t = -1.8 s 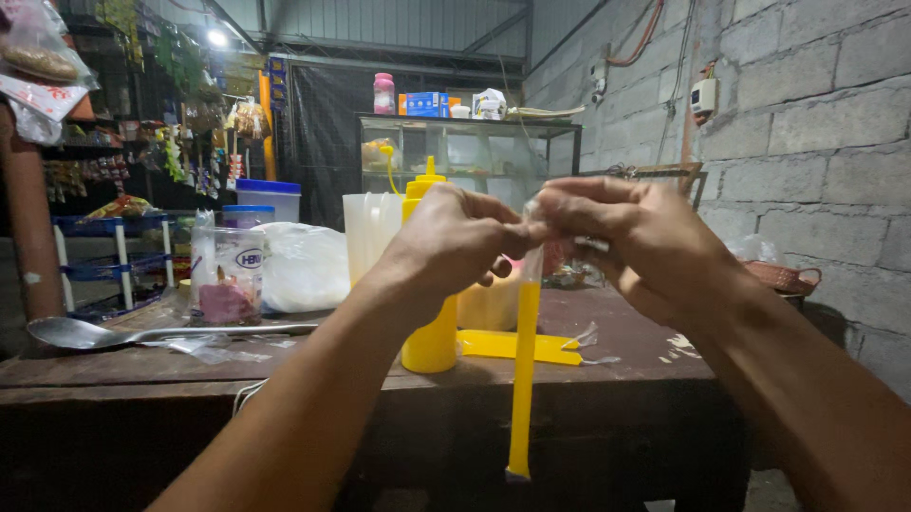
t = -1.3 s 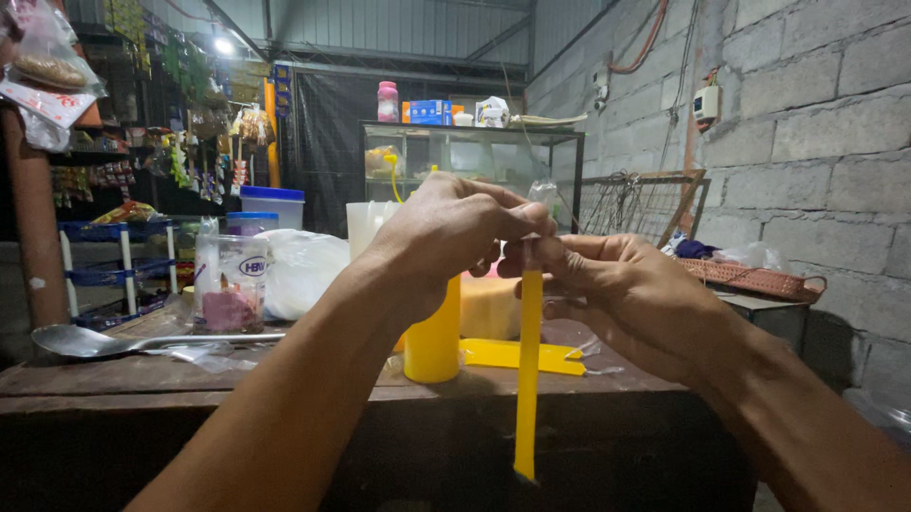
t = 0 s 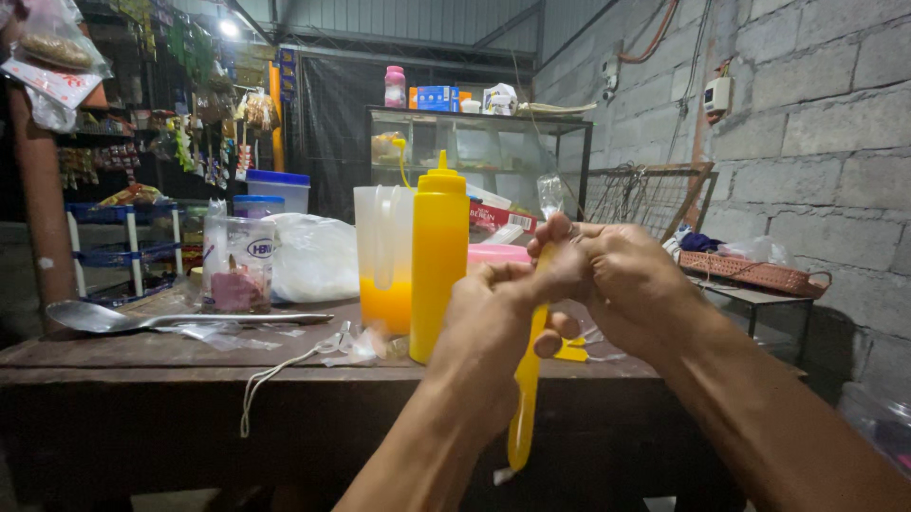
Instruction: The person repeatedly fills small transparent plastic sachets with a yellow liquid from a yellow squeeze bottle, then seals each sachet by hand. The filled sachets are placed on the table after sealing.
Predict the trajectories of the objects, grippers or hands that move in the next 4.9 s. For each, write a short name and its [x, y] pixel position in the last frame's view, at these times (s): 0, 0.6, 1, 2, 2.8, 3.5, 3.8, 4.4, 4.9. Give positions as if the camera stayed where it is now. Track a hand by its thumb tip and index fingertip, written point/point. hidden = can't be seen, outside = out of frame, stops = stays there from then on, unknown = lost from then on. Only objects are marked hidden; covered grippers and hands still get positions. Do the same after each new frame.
slim plastic sachet: [530, 356] [525, 343] [536, 338] [577, 376] [552, 381] [555, 384] [533, 379] [541, 203] [528, 351]
left hand: [566, 260]/[554, 265] [559, 288]/[550, 287] [566, 297]/[551, 297] [534, 229]/[556, 257] [549, 278]/[546, 289] [555, 280]/[548, 295] [547, 279]/[561, 273] [593, 220]/[619, 214] [567, 259]/[576, 263]
right hand: [563, 239]/[537, 251] [579, 236]/[554, 241] [585, 240]/[562, 245] [554, 277]/[536, 317] [559, 284]/[551, 298] [561, 301]/[551, 311] [557, 301]/[548, 308] [623, 213]/[599, 209] [609, 269]/[592, 275]

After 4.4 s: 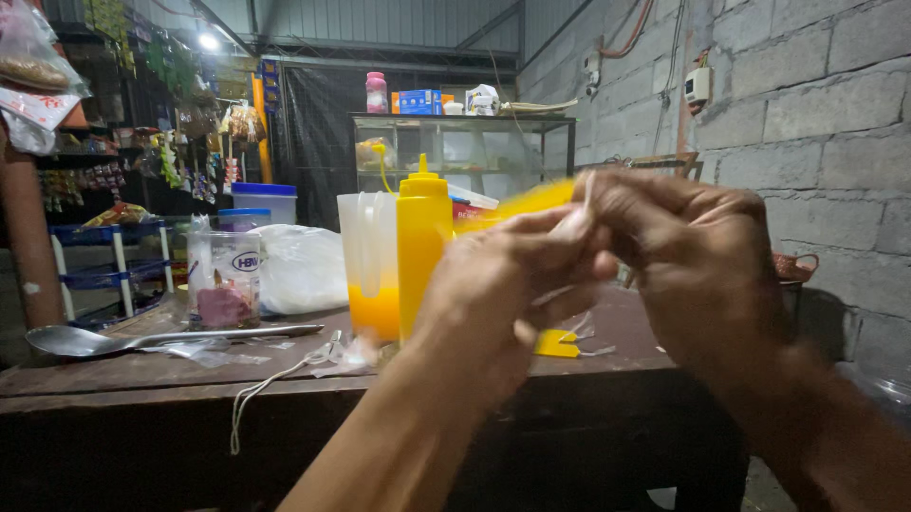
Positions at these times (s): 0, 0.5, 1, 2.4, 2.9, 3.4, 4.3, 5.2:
slim plastic sachet: [524, 208] [521, 356] [503, 294] [513, 308] [519, 305] [520, 308] [513, 304] [512, 306]
left hand: [576, 224]/[602, 216] [554, 262]/[564, 264] [540, 222]/[545, 216] [526, 243]/[502, 212] [524, 232]/[504, 208] [520, 237]/[497, 218] [523, 233]/[522, 219] [514, 219]/[509, 229]
right hand: [606, 214]/[583, 210] [597, 269]/[580, 275] [561, 237]/[550, 231] [551, 243]/[538, 253] [542, 239]/[526, 244] [547, 237]/[529, 241] [539, 228]/[521, 246] [517, 233]/[517, 237]

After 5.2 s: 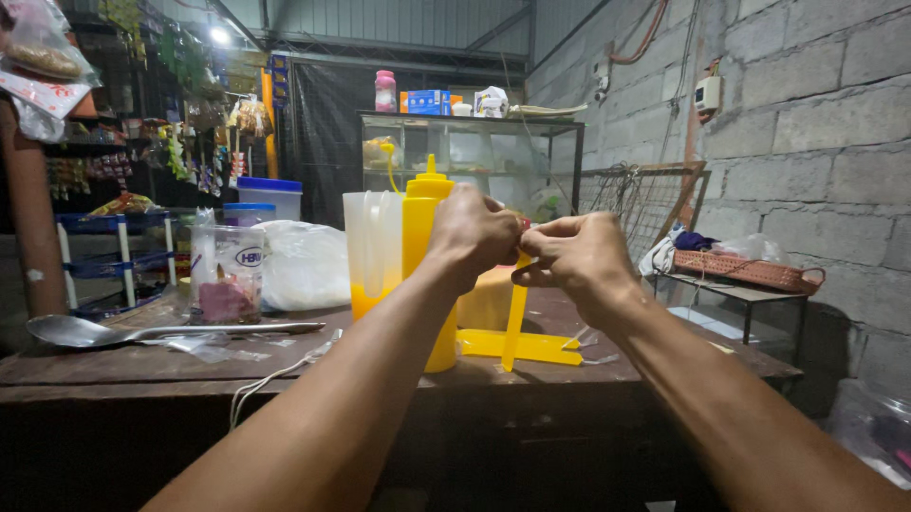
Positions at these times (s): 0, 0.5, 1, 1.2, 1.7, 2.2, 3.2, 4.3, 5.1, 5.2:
yellow squeeze bottle: [421, 253] [421, 253] [421, 253] [421, 253] [421, 253] [421, 253] [421, 253] [436, 266] [457, 265] [452, 268]
slim plastic sachet: [515, 310] [525, 307] [519, 312] [519, 317] [524, 339] [516, 343] stops
slim plastic sachet: hidden hidden hidden hidden hidden hidden [524, 312] [557, 386] [590, 364] [594, 364]
left hand: [521, 224]/[515, 234] [521, 215]/[527, 231] [517, 216]/[524, 232] [535, 224]/[541, 240] [369, 304]/[366, 308] [405, 258]/[413, 234] [495, 354]/[495, 337] [469, 280]/[408, 255] [450, 306]/[473, 223] [451, 311]/[474, 225]
right hand: [523, 238]/[523, 242] [520, 253]/[523, 250] [517, 267]/[515, 263] [527, 274]/[527, 264] [583, 341]/[582, 340] [546, 297]/[511, 324] [599, 250]/[589, 254] [568, 280]/[562, 280] [584, 277]/[588, 273] [590, 275]/[588, 273]

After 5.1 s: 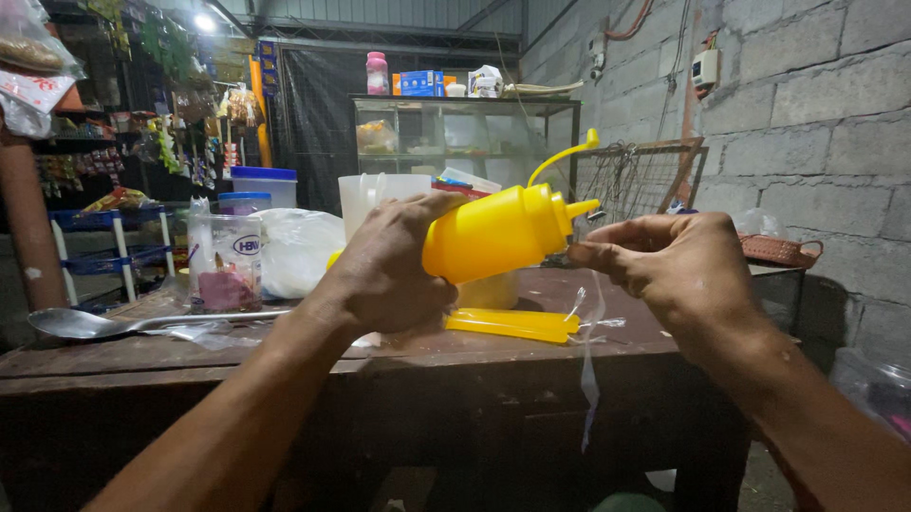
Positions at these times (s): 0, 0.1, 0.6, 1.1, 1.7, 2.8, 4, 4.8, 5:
yellow squeeze bottle: [453, 245] [448, 248] [434, 252] [436, 211] [439, 196] [433, 192] [431, 189] [430, 223] [440, 236]
slim plastic sachet: [591, 341] [594, 342] [596, 362] [560, 358] [559, 386] [558, 384] [558, 382] [557, 354] [549, 331]
left hand: [447, 287]/[468, 202] [448, 293]/[469, 204] [443, 296]/[467, 215] [421, 228]/[489, 195] [410, 227]/[488, 180] [415, 234]/[481, 179] [416, 231]/[481, 172] [424, 253]/[453, 182] [439, 275]/[454, 201]
right hand: [583, 253]/[587, 249] [589, 251]/[587, 250] [572, 267]/[582, 262] [567, 264]/[549, 280] [566, 279]/[552, 285] [566, 276]/[554, 278] [573, 272]/[557, 272] [587, 224]/[562, 219] [578, 182]/[550, 182]

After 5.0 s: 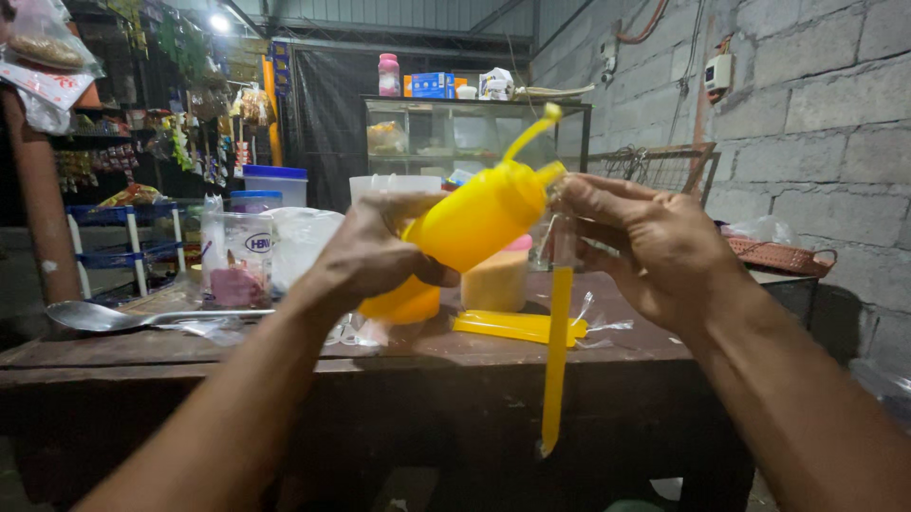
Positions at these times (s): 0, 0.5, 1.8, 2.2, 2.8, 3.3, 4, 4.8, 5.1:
yellow squeeze bottle: [448, 238] [429, 254] [396, 244] stops
slim plastic sachet: [557, 334] [541, 350] [542, 356] [520, 352] [519, 345] [556, 312] [538, 257] [528, 304] [528, 309]
left hand: [447, 277]/[462, 203] [457, 263]/[441, 235] [547, 218]/[550, 235] [541, 200]/[557, 223] [526, 188]/[554, 213] [593, 264]/[534, 226] [524, 215]/[541, 209] [559, 230]/[548, 237] [539, 224]/[534, 242]
right hand: [587, 185]/[559, 186] [557, 225]/[540, 219] [571, 187]/[533, 203] [549, 256]/[518, 298] [539, 254]/[495, 273] [571, 208]/[540, 209] [576, 170]/[540, 191] [583, 155]/[546, 176] [580, 153]/[544, 182]

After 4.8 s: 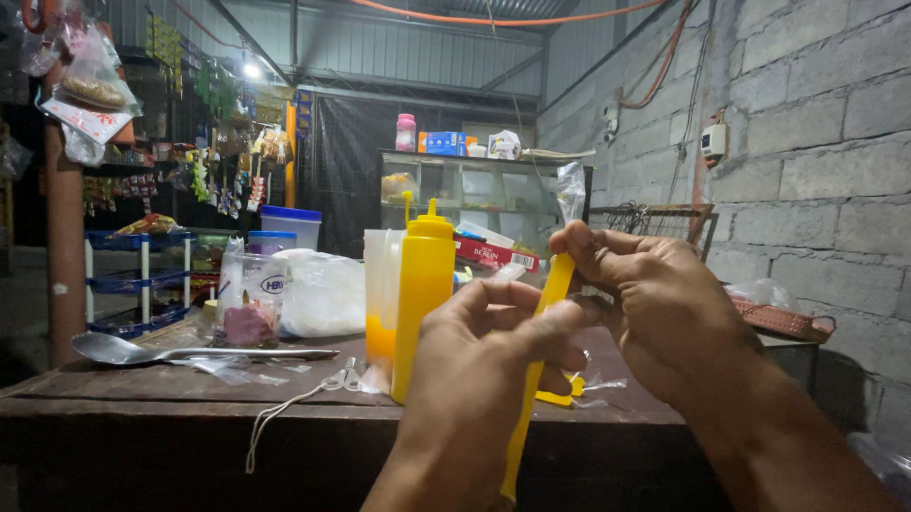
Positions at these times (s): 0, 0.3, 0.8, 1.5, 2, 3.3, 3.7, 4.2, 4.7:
slim plastic sachet: [535, 363] [535, 367] [537, 359] [546, 337] [575, 394] [551, 375] [544, 382] [555, 392] [534, 424]
left hand: [566, 301]/[555, 302] [549, 294]/[543, 305] [559, 297]/[544, 303] [566, 318]/[561, 322] [541, 290]/[592, 258] [551, 271]/[565, 271] [553, 244]/[572, 281] [557, 275]/[569, 305] [522, 322]/[524, 312]
right hand: [589, 233]/[556, 247] [586, 230]/[553, 252] [596, 238]/[564, 243] [608, 243]/[573, 253] [570, 284]/[558, 322] [561, 274]/[551, 295] [548, 286]/[541, 312] [563, 309]/[549, 325] [550, 353]/[553, 359]

